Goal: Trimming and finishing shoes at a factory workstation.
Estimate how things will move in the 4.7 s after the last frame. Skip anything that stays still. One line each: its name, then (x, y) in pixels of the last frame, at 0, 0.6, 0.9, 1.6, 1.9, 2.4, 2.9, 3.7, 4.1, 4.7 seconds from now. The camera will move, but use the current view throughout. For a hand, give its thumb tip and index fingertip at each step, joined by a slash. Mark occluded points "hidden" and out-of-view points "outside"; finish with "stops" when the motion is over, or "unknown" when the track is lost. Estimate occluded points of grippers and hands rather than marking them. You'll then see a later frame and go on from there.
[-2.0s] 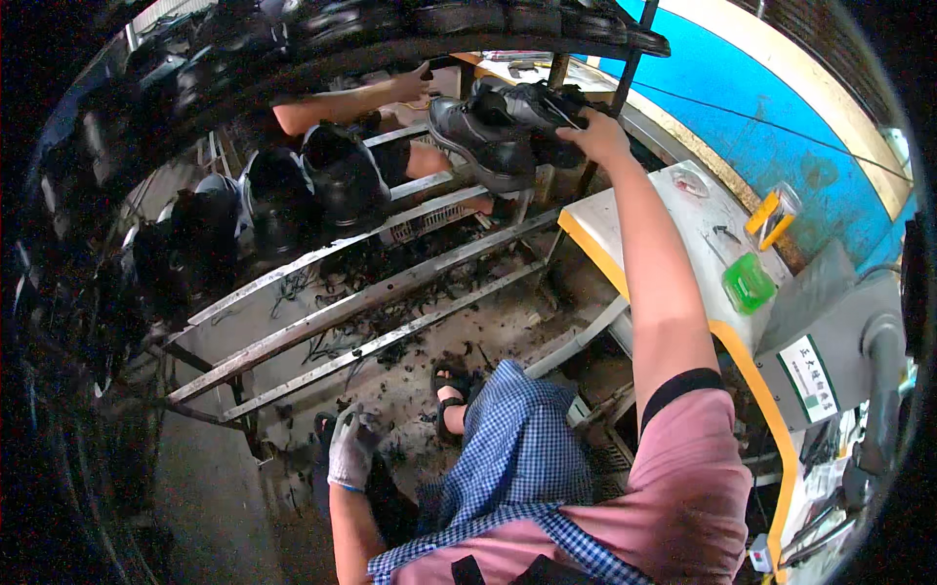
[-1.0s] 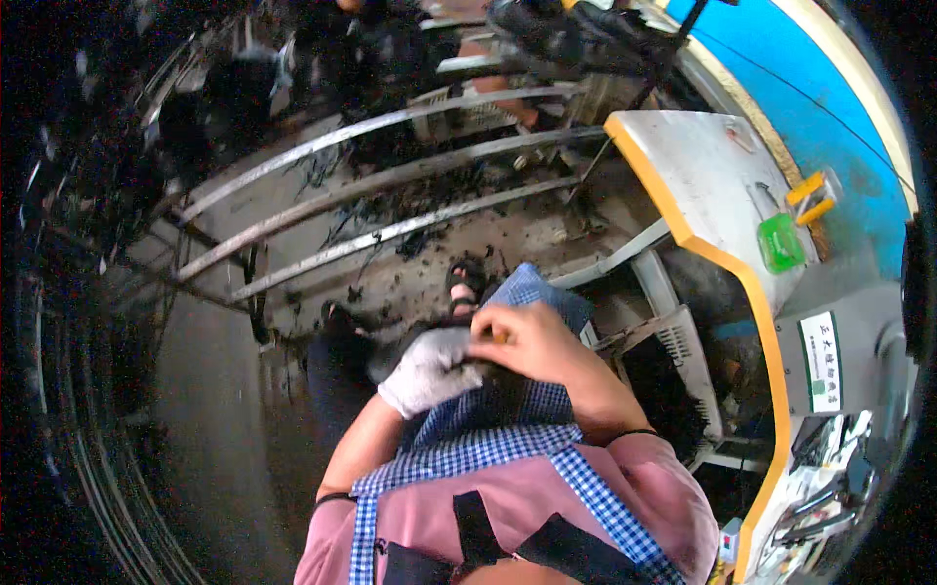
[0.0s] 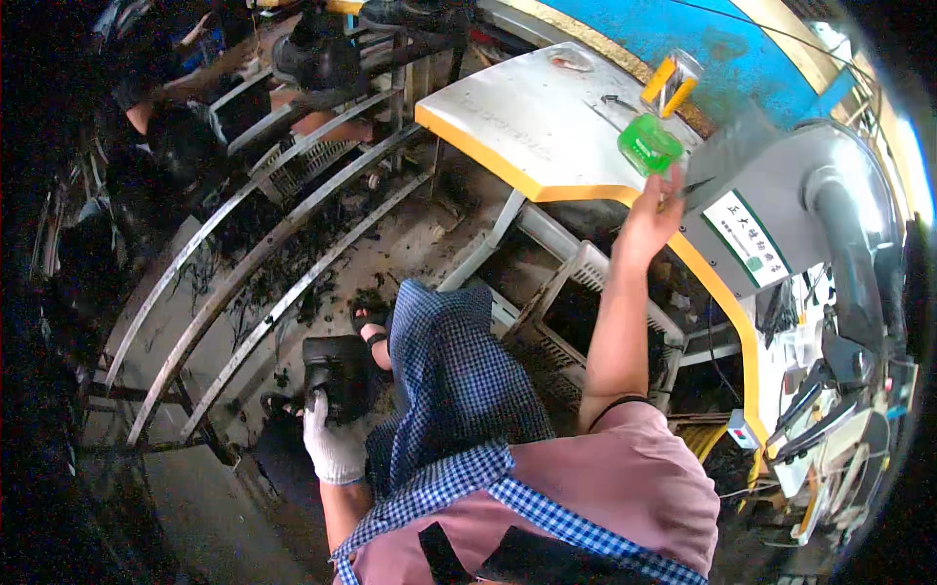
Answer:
black leather shoe: (340, 377) (344, 373) (341, 361) (316, 355) (317, 360) (327, 370) (316, 370) (301, 378) (306, 376) (313, 374)
yellow-handled trimming knife: hidden hidden hidden hidden hidden hidden hidden (694, 192) (562, 258) (336, 365)
thin silver touch-up brush: hidden (668, 141) (636, 172) (350, 327) (350, 330) (701, 174) hidden hidden hidden hidden
left hand: (314, 394)/(323, 366) (321, 389)/(330, 366) (325, 372)/(333, 352) (300, 362)/(311, 341) (295, 365)/(310, 342) (291, 377)/(300, 355) (285, 377)/(290, 355) (277, 394)/(277, 377) (334, 417)/(308, 381) (331, 405)/(315, 379)
right hand: (656, 176)/(671, 166) (679, 162)/(682, 157) (639, 183)/(643, 166) (397, 320)/(383, 314) (392, 329)/(378, 320) (700, 178)/(706, 167) (672, 150)/(678, 144) (648, 166)/(651, 154) (390, 362)/(367, 351) (372, 370)/(343, 363)

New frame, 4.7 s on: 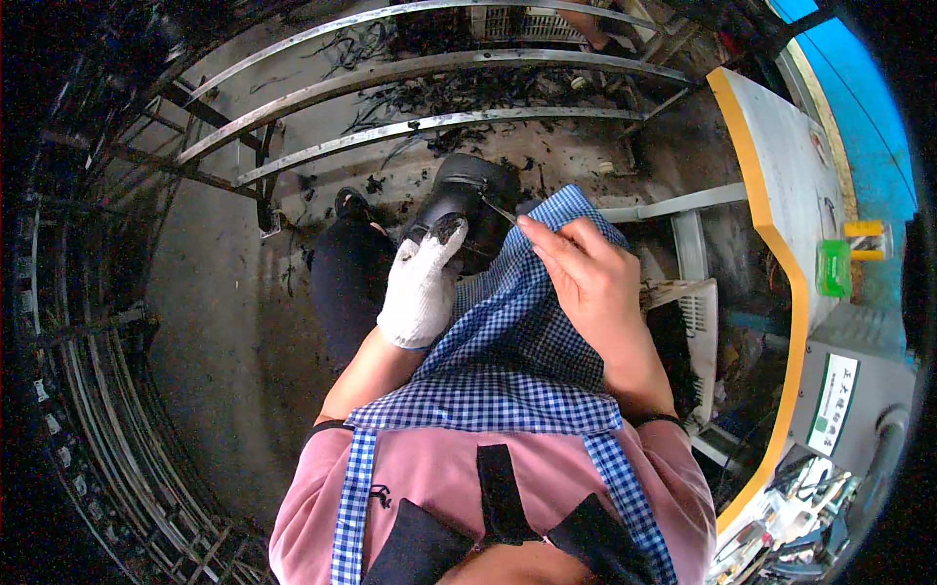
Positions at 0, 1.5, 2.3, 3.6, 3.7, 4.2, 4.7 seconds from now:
yellow-handled trimming knife: (512, 219) (511, 212) (518, 214) (511, 199) (508, 196) (513, 206) (517, 206)
left hand: (457, 251)/(466, 215) (444, 268)/(466, 223) (475, 234)/(480, 217) (473, 234)/(481, 214) (474, 241)/(479, 218) (473, 264)/(471, 218) (482, 227)/(490, 239)
right hand: (543, 251)/(528, 223) (532, 241)/(523, 214) (543, 252)/(533, 220) (528, 241)/(519, 204) (525, 237)/(516, 201) (532, 248)/(522, 214) (536, 250)/(526, 214)

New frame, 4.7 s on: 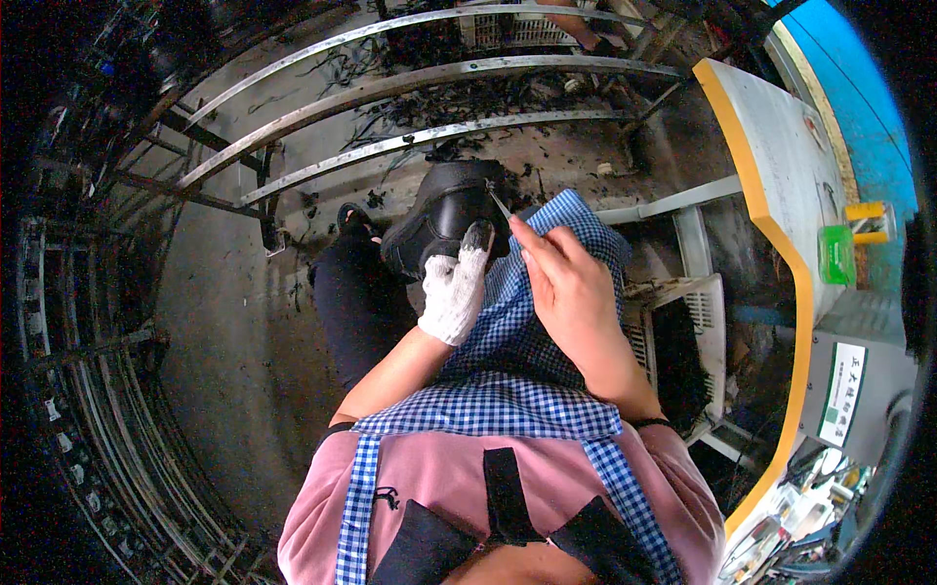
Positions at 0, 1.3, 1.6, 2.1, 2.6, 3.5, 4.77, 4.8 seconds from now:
black leather shoe: (449, 216) (475, 219) (475, 227) (437, 218) (455, 236) (478, 213) (465, 308) (466, 308)
yellow-handled trimming knife: (508, 215) (525, 213) (576, 243) hidden hidden (579, 225) (504, 272) (504, 272)
left hand: (477, 237)/(486, 248) (466, 248)/(475, 220) (461, 252)/(456, 226) (332, 198)/(368, 176) (443, 257)/(453, 252) (406, 236)/(419, 219) (481, 291)/(476, 225) (481, 291)/(476, 225)
right hand: (530, 257)/(517, 222) (548, 250)/(537, 219) (556, 245)/(557, 217) (498, 306)/(531, 247) (533, 273)/(541, 223) (538, 249)/(557, 216) (538, 286)/(514, 265) (538, 289)/(512, 270)

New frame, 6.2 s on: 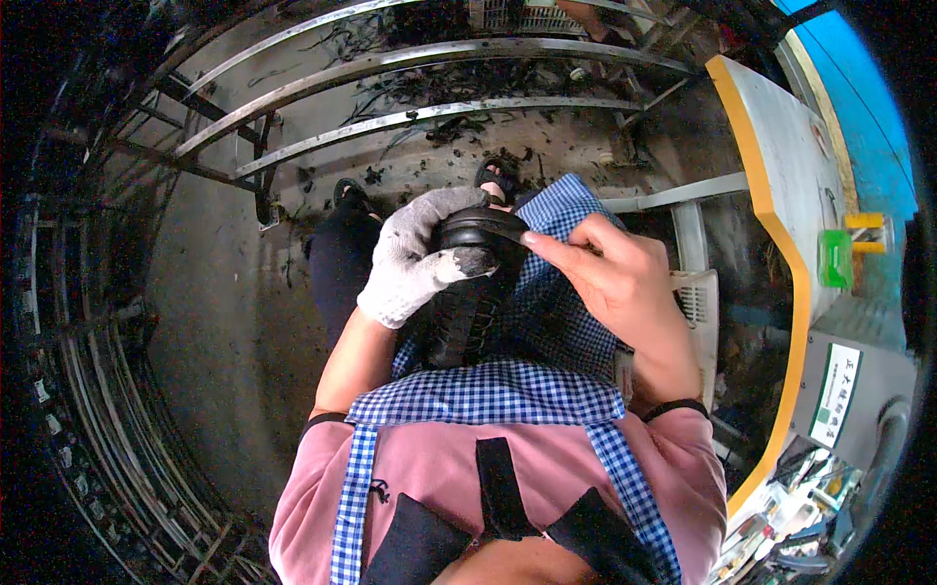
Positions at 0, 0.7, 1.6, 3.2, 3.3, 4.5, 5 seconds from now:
black leather shoe: (471, 285) (469, 280) (434, 238) outside outside hidden hidden
black leather shoe: hidden hidden hidden outside outside (557, 213) (462, 239)
yellow-handled trimming knife: (523, 237) (541, 235) (583, 240) hidden hidden hidden (591, 255)
left hand: (486, 264)/(483, 201) (478, 261)/(473, 201) (385, 180)/(383, 146) (383, 198)/(394, 168) (383, 199)/(394, 170) (468, 202)/(469, 154) (462, 217)/(430, 144)
right hand: (568, 262)/(536, 239) (570, 257)/(552, 234) (558, 260)/(565, 203) (734, 14)/(752, 30) (725, 12)/(740, 27) (641, 279)/(662, 275) (563, 263)/(574, 251)

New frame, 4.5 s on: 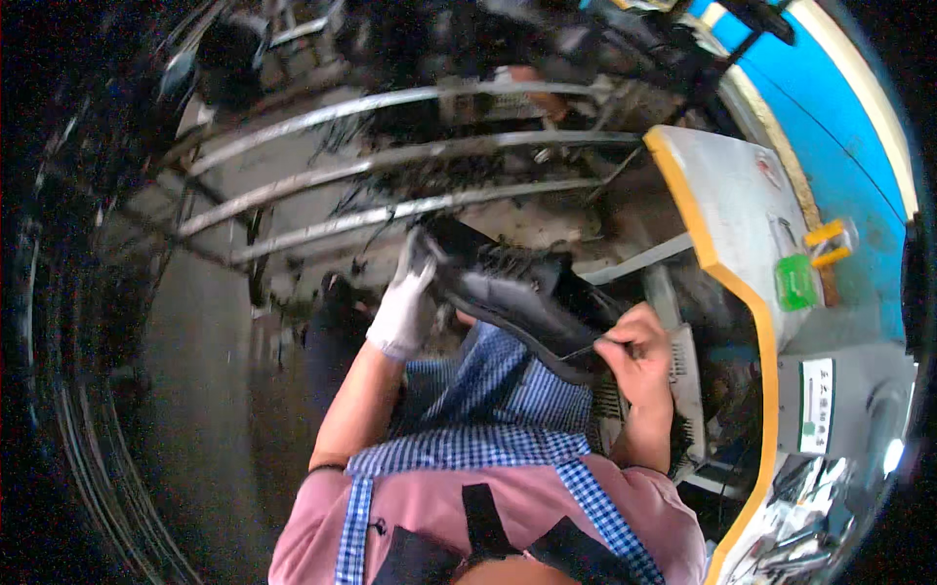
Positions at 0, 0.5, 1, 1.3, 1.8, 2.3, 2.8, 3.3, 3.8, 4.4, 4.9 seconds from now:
black leather shoe: (515, 297) (435, 325) (399, 319) (429, 296) (609, 209) (638, 47) (614, 17) stops
black leather shoe: (548, 31) (548, 31) (548, 31) (548, 31) (548, 31) (548, 31) (535, 22) (535, 199) (446, 281) (415, 304) (444, 347)
yellow-handled trimming knife: hidden (550, 329) (527, 380) hidden hidden hidden hidden hidden (511, 366) (495, 339) (471, 300)
left hand: (443, 292)/(440, 251) (435, 308)/(406, 247) (293, 268)/(324, 243) (326, 259)/(333, 237) (355, 262)/(373, 253) (363, 259)/(380, 254) (373, 293)/(377, 260) (414, 270)/(426, 258) (394, 262)/(365, 225) (385, 284)/(355, 239) (451, 336)/(441, 274)
right hand: (595, 343)/(612, 337) (526, 338)/(534, 327) (498, 397)/(508, 329) (512, 369)/(529, 288) (661, 317)/(664, 285) (617, 71)/(650, 70) (555, 54)/(588, 19) (565, 296)/(595, 296) (518, 369)/(524, 357) (514, 370)/(518, 355) (512, 315)/(481, 298)

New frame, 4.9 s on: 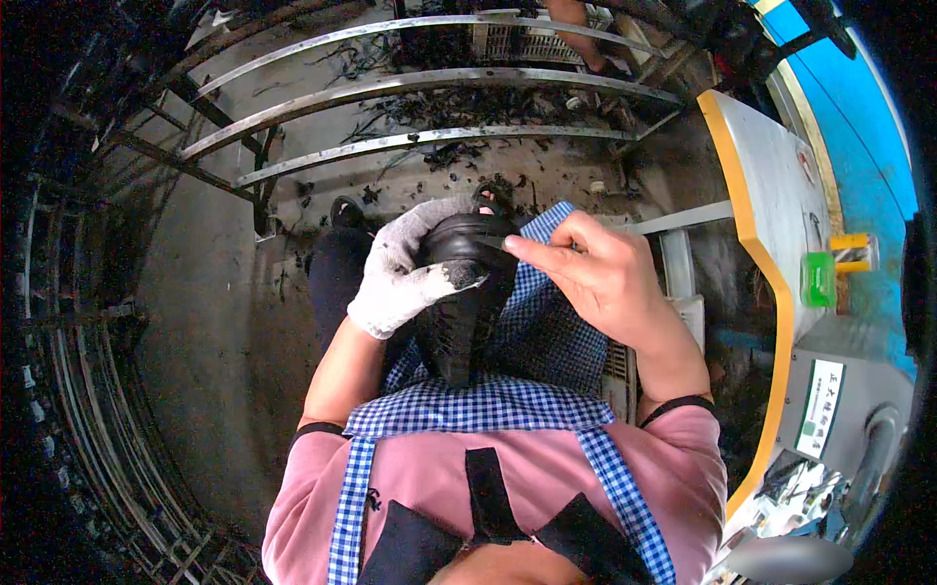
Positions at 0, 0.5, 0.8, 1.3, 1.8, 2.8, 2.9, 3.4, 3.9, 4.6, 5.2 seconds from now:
black leather shoe: (466, 292) (466, 299) (463, 300) (466, 301) (424, 273) (519, 183) (563, 173) (720, 50) outside outside hidden
black leather shoe: outside outside outside outside outside outside outside outside outside (520, 55) (456, 231)
yellow-handled trimming knife: (505, 241) (518, 247) (520, 245) (528, 248) (574, 248) (687, 255) (696, 256) (760, 197) (653, 14) (585, 200) (522, 330)
left hand: (479, 281)/(469, 209) (473, 280)/(463, 215) (474, 283)/(464, 218) (478, 285)/(470, 224) (405, 232)/(391, 190) (318, 198)/(364, 181) (330, 198)/(371, 183) (344, 198)/(370, 196) (358, 202)/(377, 198) (396, 211)/(423, 201) (421, 207)/(392, 160)
right hand: (548, 263)/(519, 241) (560, 265)/(531, 244) (574, 267)/(539, 248) (577, 262)/(545, 248) (565, 269)/(557, 228) (616, 260)/(617, 220) (652, 267)/(655, 222) (700, 146)/(756, 135) (613, 0)/(640, 7) (540, 186)/(577, 160) (526, 329)/(523, 311)

